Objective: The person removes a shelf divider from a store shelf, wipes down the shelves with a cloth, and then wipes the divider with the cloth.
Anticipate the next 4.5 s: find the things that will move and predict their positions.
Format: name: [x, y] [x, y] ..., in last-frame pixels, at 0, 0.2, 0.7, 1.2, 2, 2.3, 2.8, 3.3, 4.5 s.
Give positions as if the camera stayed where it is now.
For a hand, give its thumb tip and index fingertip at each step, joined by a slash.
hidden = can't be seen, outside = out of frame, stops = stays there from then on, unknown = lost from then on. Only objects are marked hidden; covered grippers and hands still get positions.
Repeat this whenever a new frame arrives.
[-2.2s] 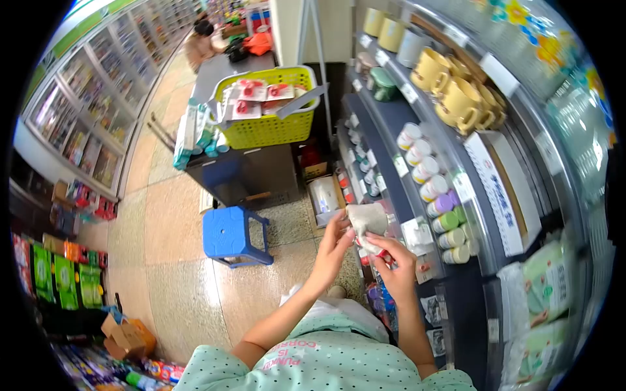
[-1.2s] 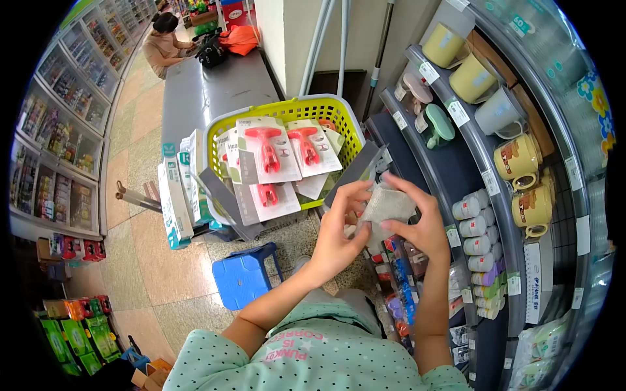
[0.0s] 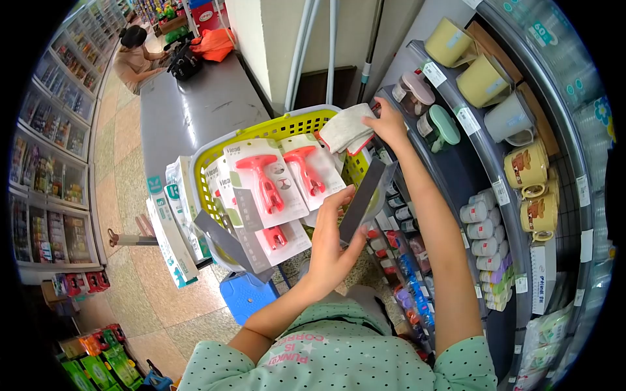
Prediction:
white cloth with red trim: [347, 129] [346, 130] [354, 130] [354, 130] [357, 130] [372, 142] [398, 219] [397, 260] [391, 251]
clear shelf divider with dark strip: [365, 199] [367, 199] [369, 200] [371, 201] [370, 204] [378, 209] [378, 209] [378, 209] [372, 211]
left hand: [360, 228]/[349, 188] [363, 229]/[357, 191] [368, 228]/[362, 197] [370, 239]/[362, 207] [362, 234]/[352, 201] [364, 205]/[336, 167] [392, 260]/[377, 191] [390, 274]/[387, 245] [345, 244]/[347, 238]
right hand: [364, 120]/[375, 102] [358, 120]/[366, 98] [388, 181]/[402, 193] [398, 175]/[406, 171] [367, 112]/[369, 113] [380, 147]/[386, 143] [405, 256]/[405, 240] [397, 271]/[404, 239] [389, 257]/[397, 238]

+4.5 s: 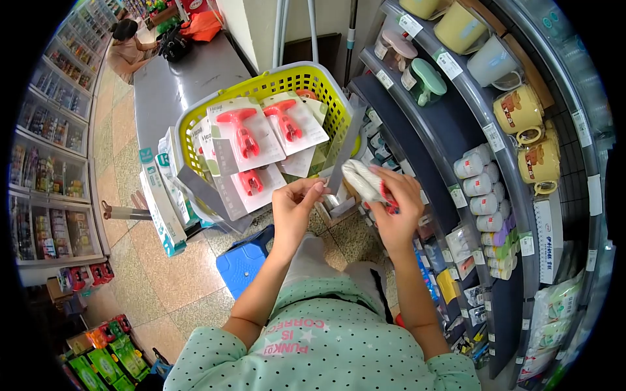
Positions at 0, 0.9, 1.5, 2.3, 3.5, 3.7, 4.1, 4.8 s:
white cloth with red trim: [367, 183] [329, 184] [343, 145] [341, 138] [385, 129] [369, 138] [360, 146] [345, 172]
clear shelf divider with dark strip: [347, 147] [350, 146] [336, 144] [333, 143] [338, 135] [339, 138] stops
left hand: [321, 184]/[324, 180] [311, 180]/[318, 177] [312, 174]/[315, 177] [312, 173]/[315, 175] [332, 179]/[333, 172] [337, 188]/[338, 179] [343, 195]/[328, 172] [323, 177]/[319, 176]
right hand: [369, 195]/[373, 170] [338, 194]/[325, 175] [351, 153]/[341, 137] [351, 146]/[338, 130] [391, 145]/[389, 120] [377, 152]/[370, 130] [368, 157]/[359, 137] [352, 180]/[340, 162]

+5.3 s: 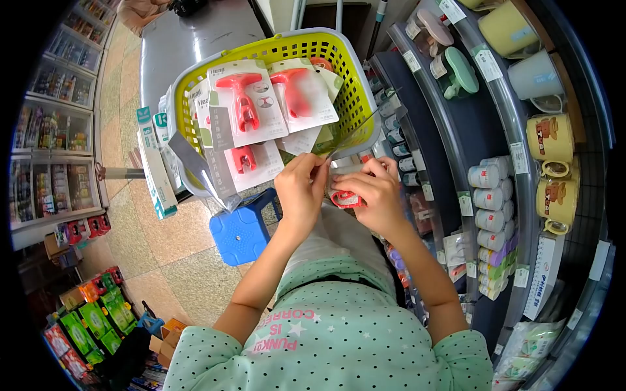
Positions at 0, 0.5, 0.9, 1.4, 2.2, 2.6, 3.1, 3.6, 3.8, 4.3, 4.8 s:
white cloth with red trim: [345, 192] [343, 177] [353, 156] [345, 175] [400, 108] [375, 141] [418, 100] [435, 142] [416, 157] [409, 157] [438, 183]
clear shelf divider with dark strip: [358, 128] [357, 124] [357, 122] [359, 128] [363, 129] [362, 129] [362, 126] [361, 138] [366, 140] [369, 140] [366, 145]
left hand: [325, 161]/[319, 163] [324, 162]/[319, 164] [325, 162]/[320, 163] [324, 164]/[320, 165] [324, 161]/[320, 161] [323, 161]/[319, 161] [324, 161]/[319, 164] [329, 174]/[332, 181] [335, 180]/[337, 187] [338, 168]/[333, 162] [389, 103]/[396, 106]
right hand: [354, 197]/[338, 187] [348, 181]/[338, 166] [364, 160]/[353, 149] [351, 180]/[343, 164] [403, 115]/[399, 101] [382, 147]/[373, 132] [421, 109]/[423, 92] [439, 135]/[442, 124] [416, 151]/[420, 137] [410, 153]/[412, 137] [440, 179]/[445, 163]

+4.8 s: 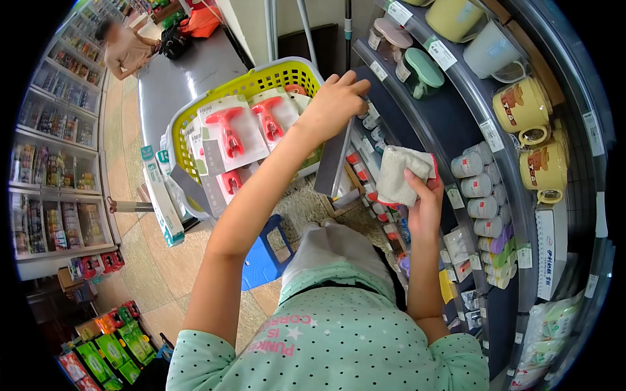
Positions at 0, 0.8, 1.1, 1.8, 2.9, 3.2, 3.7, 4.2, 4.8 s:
white cloth with red trim: [405, 176] [411, 194] [386, 195] [324, 183] [322, 178] [345, 146] [326, 168] [354, 126] [361, 129]
clear shelf divider with dark strip: [335, 154] [344, 133] [338, 146] [328, 140] [327, 142] [324, 151] [333, 140] [325, 154] [325, 153]
left hand: [350, 114]/[356, 114] [322, 112]/[320, 110] [307, 143]/[303, 141] [298, 170]/[297, 166] stops
right hand: [405, 172]/[410, 156] [405, 202]/[413, 185] [380, 207]/[378, 199] [334, 191]/[313, 185] [327, 189]/[309, 185] [348, 157]/[335, 150] [330, 176]/[316, 171] [359, 133]/[346, 128] [362, 138]/[349, 130]

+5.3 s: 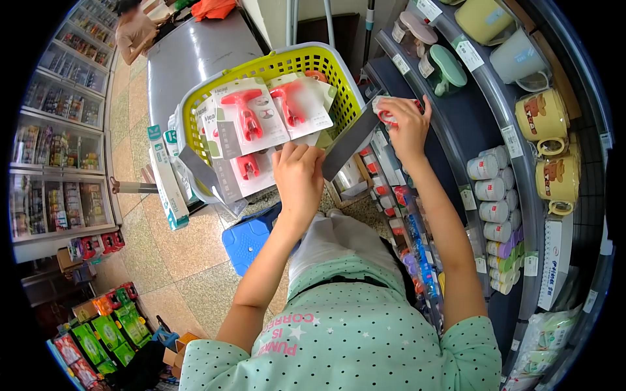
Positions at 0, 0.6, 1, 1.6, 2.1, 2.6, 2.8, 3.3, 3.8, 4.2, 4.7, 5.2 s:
white cloth with red trim: [389, 110] [395, 143] [392, 157] [383, 165] [343, 174] [378, 167] [355, 166] [347, 160] [327, 171] [337, 147] [353, 142] [358, 146]
clear shelf divider with dark strip: [350, 141] [351, 137] [354, 136] [363, 137] [369, 132] [356, 152] [349, 147] [356, 146] [354, 147] [354, 149] stops
left hand: [320, 156]/[319, 156] [330, 189]/[327, 173] [323, 177]/[324, 171] [323, 164]/[316, 167] [319, 167]/[318, 160] [319, 172]/[317, 174] [317, 177]/[314, 176] [326, 187]/[317, 177] [319, 184]/[314, 176] [323, 181]/[315, 173] stops
right hand: [393, 117]/[381, 109] [401, 152]/[386, 136] [396, 164]/[383, 151] [388, 174]/[375, 159] [338, 183]/[335, 169] [375, 174]/[374, 160] [360, 175]/[352, 160] [352, 168]/[340, 153] [333, 178]/[319, 171] [344, 156]/[329, 143] [356, 153]/[341, 137] [363, 152]/[352, 141]

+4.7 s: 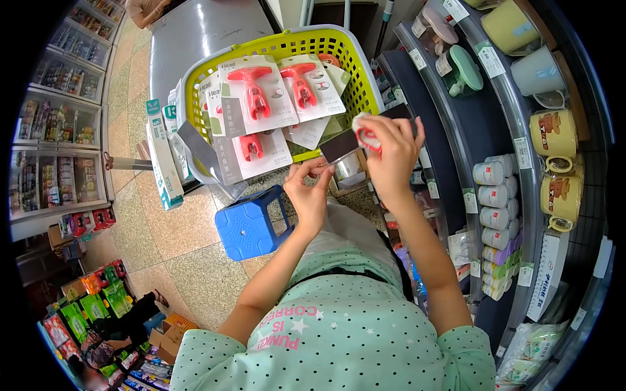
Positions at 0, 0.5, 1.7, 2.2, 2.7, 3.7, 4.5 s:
white cloth with red trim: [368, 133] [371, 137] [420, 116] [428, 108] [395, 103] [362, 117] [362, 117]
clear shelf divider with dark strip: [362, 143] [362, 144] [366, 137] [366, 138] [364, 164] [360, 183] [413, 245]
left hand: [328, 170]/[322, 160] [331, 168]/[323, 162] [330, 166]/[322, 162] [327, 167]/[319, 162] [331, 185]/[329, 184] [342, 208]/[348, 203] [384, 265]/[374, 248]
right hand: [369, 144]/[356, 126] [375, 144]/[366, 131] [425, 130]/[417, 110] [434, 115]/[426, 100] [391, 104]/[399, 82] [380, 132]/[385, 110] [413, 270]/[414, 270]

